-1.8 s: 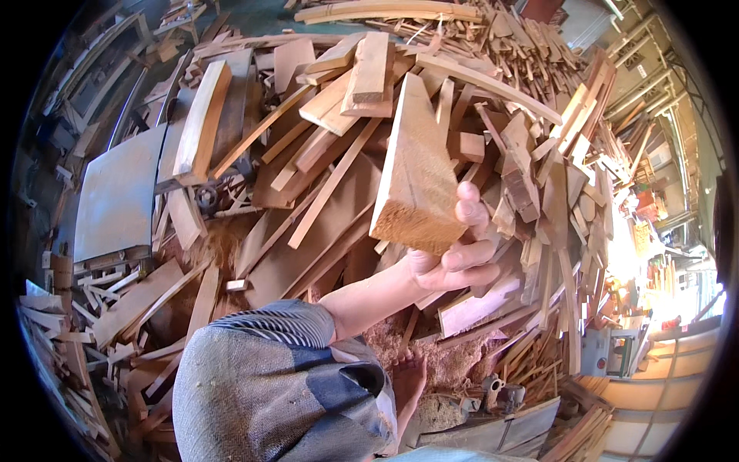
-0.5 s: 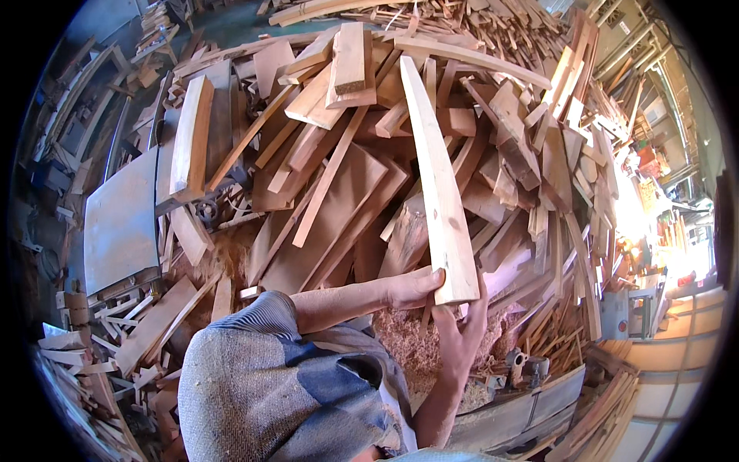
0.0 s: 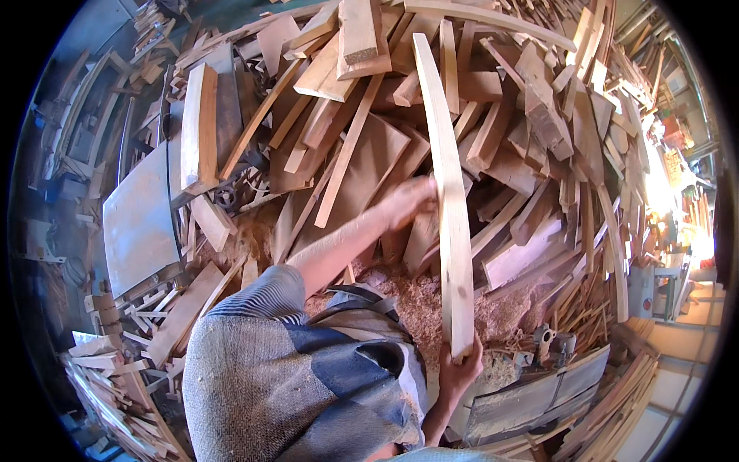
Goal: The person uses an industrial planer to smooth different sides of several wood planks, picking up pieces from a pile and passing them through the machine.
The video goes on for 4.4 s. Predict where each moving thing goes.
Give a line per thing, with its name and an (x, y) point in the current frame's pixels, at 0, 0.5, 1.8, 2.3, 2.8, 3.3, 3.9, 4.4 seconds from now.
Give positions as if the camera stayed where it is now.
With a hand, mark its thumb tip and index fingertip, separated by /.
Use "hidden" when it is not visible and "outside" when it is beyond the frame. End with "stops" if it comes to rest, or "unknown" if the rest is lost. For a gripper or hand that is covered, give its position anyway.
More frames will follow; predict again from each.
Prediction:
long wooden plank: (450, 191) (444, 218) (457, 426) (458, 422) (463, 424) stops
left hand: (438, 186)/(445, 193) (441, 158)/(451, 172) (478, 422)/(469, 433) (458, 417)/(447, 420) (461, 438)/(476, 431) (466, 432)/(481, 427) stops
right hand: (447, 346)/(474, 331) (421, 386)/(449, 378) (327, 440)/(334, 442) (340, 432)/(343, 440) (351, 427)/(355, 435) stops

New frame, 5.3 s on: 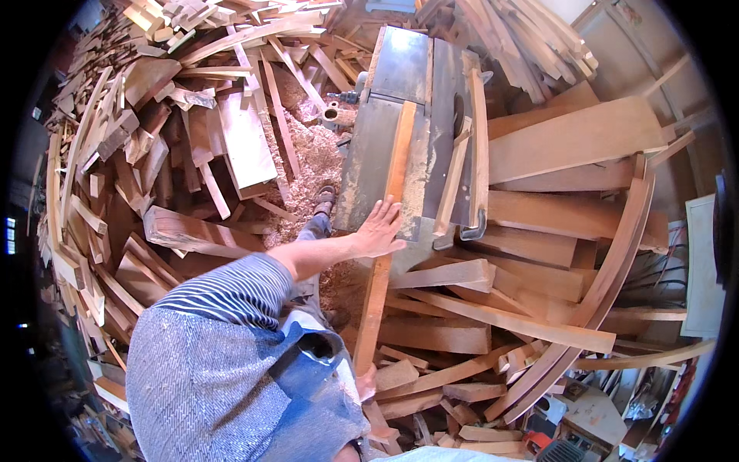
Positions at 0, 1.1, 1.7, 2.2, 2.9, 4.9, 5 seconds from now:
long wooden plank: (386, 231) (420, 241) (333, 231) (367, 223) (368, 221) (374, 155) (375, 154)
left hand: (403, 250)/(404, 225) (433, 249)/(427, 236) (348, 227)/(331, 216) (377, 224)/(361, 205) (388, 197)/(382, 177) (395, 124)/(389, 109) (395, 123)/(390, 107)
right hand: (354, 368)/(368, 366) (385, 392)/(408, 392) (344, 373)/(358, 363) (346, 369)/(365, 353) (344, 356)/(364, 339) (350, 278)/(365, 251) (349, 276)/(365, 249)

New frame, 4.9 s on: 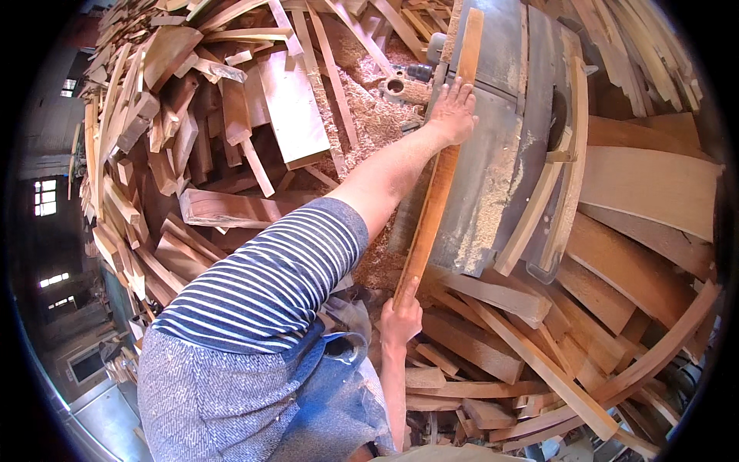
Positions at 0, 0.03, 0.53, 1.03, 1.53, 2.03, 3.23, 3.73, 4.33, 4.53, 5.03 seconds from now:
long wooden plank: (446, 159) (446, 159) (452, 133) (453, 129) (452, 122) (455, 122) (464, 97) (449, 137) (413, 254) (417, 254) (434, 202)
short pale wooden stick: (538, 206) (538, 206) (538, 206) (536, 208) (548, 231) (542, 226) stops
left hand: (476, 117)/(470, 93) (476, 115)/(470, 91) (483, 87)/(477, 66) (484, 66)/(479, 47) (486, 56)/(480, 38) (488, 55)/(482, 39) (488, 45)/(486, 30) (467, 124)/(466, 105) (417, 284)/(422, 266) (420, 281)/(424, 263) (443, 215)/(449, 194)
right hand: (396, 301)/(418, 279) (396, 299)/(418, 277) (403, 270)/(428, 245) (503, 263)/(520, 270) (522, 298)/(530, 303) (578, 172)/(585, 181) (411, 251)/(441, 218) (395, 292)/(422, 264) (372, 369)/(393, 356) (376, 365)/(398, 353) (383, 351)/(407, 335)

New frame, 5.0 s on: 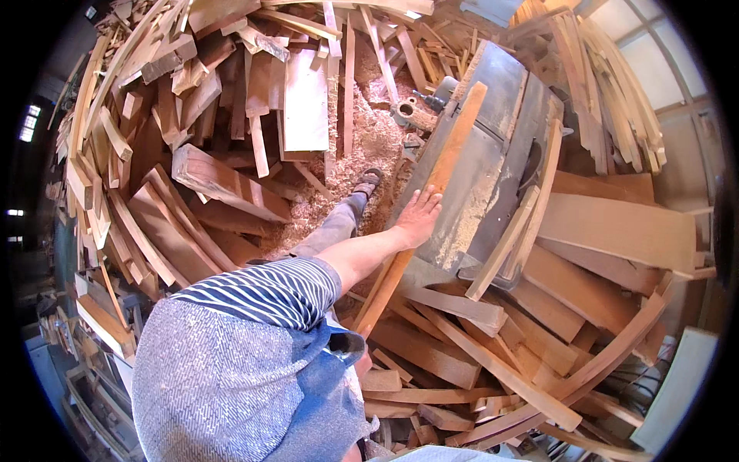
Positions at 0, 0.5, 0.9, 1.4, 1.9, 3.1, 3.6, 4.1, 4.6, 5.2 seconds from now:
long wooden plank: (426, 206) (440, 178) (455, 154) (468, 123) (476, 97) (493, 59) (480, 95) (481, 222) (518, 230) (525, 237)
left hand: (431, 218)/(438, 203) (453, 174)/(460, 160) (468, 146)/(473, 132) (484, 105)/(488, 96) (492, 86)/(490, 71) (297, 212)/(288, 198) (391, 166)/(385, 159) (467, 270)/(475, 270) (497, 206)/(531, 222) (499, 187)/(546, 202)
right hand: (354, 339)/(381, 323) (368, 303)/(398, 282) (386, 267)/(417, 245) (413, 212)/(443, 187) (437, 168)/(464, 146) (472, 106)/(491, 92) (458, 178)/(476, 163) (463, 343)/(445, 323) (546, 334)/(515, 290) (559, 341)/(532, 257)

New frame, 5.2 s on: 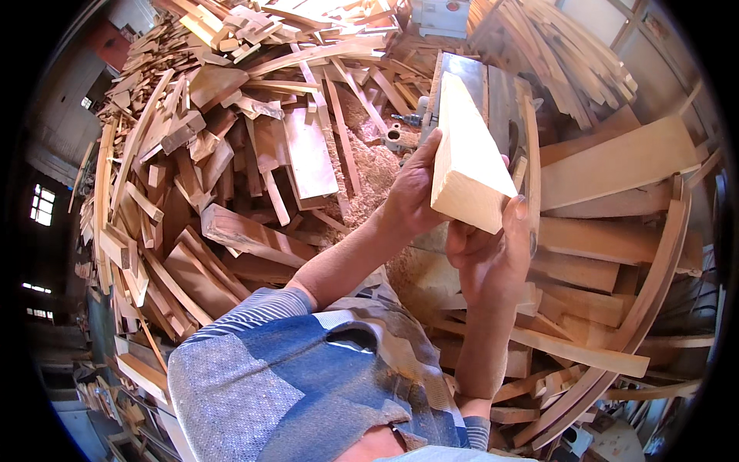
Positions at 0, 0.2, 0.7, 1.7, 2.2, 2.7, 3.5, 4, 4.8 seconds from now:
long wooden plank: (465, 150) (462, 150) (454, 151) (479, 128) (480, 127) (473, 169) (451, 195) (452, 248) (444, 262)
left hand: (435, 129)/(482, 127) (435, 129)/(481, 126) (426, 127)/(473, 128) (456, 108)/(491, 118) (456, 108)/(488, 116) (455, 128)/(454, 142) (456, 143)/(463, 155) (445, 204)/(467, 217) (448, 249)/(441, 233)
right hand: (523, 200)/(485, 167) (517, 197)/(485, 165) (510, 198)/(474, 165) (463, 167)/(489, 154) (461, 163)/(493, 153) (475, 273)/(485, 249) (429, 321)/(441, 315) (430, 377)/(423, 373) (403, 401)/(418, 402)

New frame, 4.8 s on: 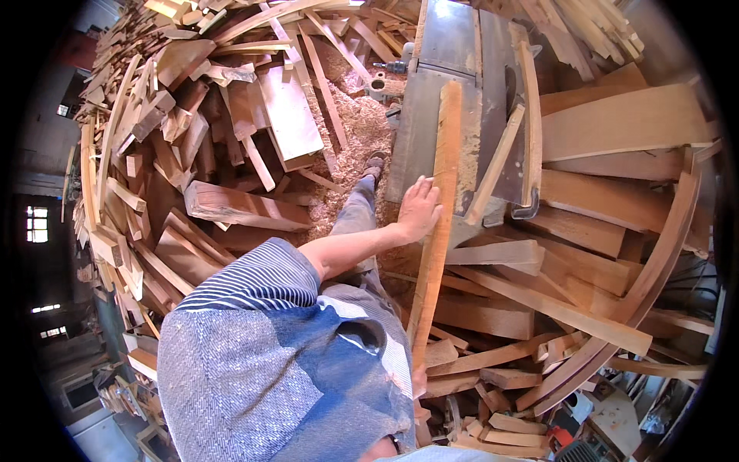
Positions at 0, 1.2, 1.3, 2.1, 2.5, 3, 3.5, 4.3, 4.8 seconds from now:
long wooden plank: (440, 219) (451, 188) (452, 186) (455, 128) (458, 109) (462, 91) (465, 76) (464, 38) (465, 23)
left hand: (443, 205)/(435, 188) (468, 158)/(466, 140) (468, 154)/(466, 135) (470, 94)/(467, 78) (471, 72)/(468, 58) (474, 57)/(475, 44) (479, 43)/(479, 30) (311, 181)/(299, 174) (303, 189)/(289, 183)
right hand: (405, 365)/(420, 366) (412, 328)/(426, 331) (412, 323)/(427, 326) (424, 252)/(439, 253) (431, 218)/(455, 195) (441, 183)/(458, 157) (449, 151)/(466, 125) (463, 69)/(474, 54) (465, 48)/(475, 35)

